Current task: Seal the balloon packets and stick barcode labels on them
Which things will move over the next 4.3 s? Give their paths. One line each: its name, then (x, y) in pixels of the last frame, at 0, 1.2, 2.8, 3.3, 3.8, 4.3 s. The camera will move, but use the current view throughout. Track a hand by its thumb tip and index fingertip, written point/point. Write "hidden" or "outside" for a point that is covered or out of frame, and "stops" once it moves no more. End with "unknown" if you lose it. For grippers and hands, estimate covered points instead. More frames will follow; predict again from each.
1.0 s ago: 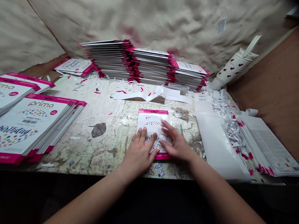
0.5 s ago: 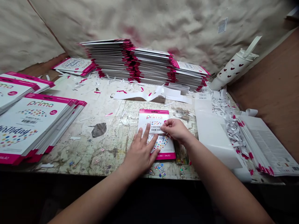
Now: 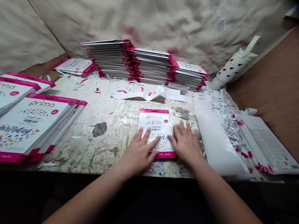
pink and white birthday balloon packet: (156, 134) (7, 125) (30, 116) stops
white paper strip: (138, 96) (138, 96) (154, 112) (154, 111) (150, 99) (133, 102)
left hand: (156, 149)/(157, 134) (50, 122)/(37, 113) unknown
right hand: (168, 136)/(172, 125) (143, 125)/(142, 125) (173, 112)/(172, 114) (174, 114)/(174, 115) (162, 103)/(163, 94) (162, 125)/(156, 117)

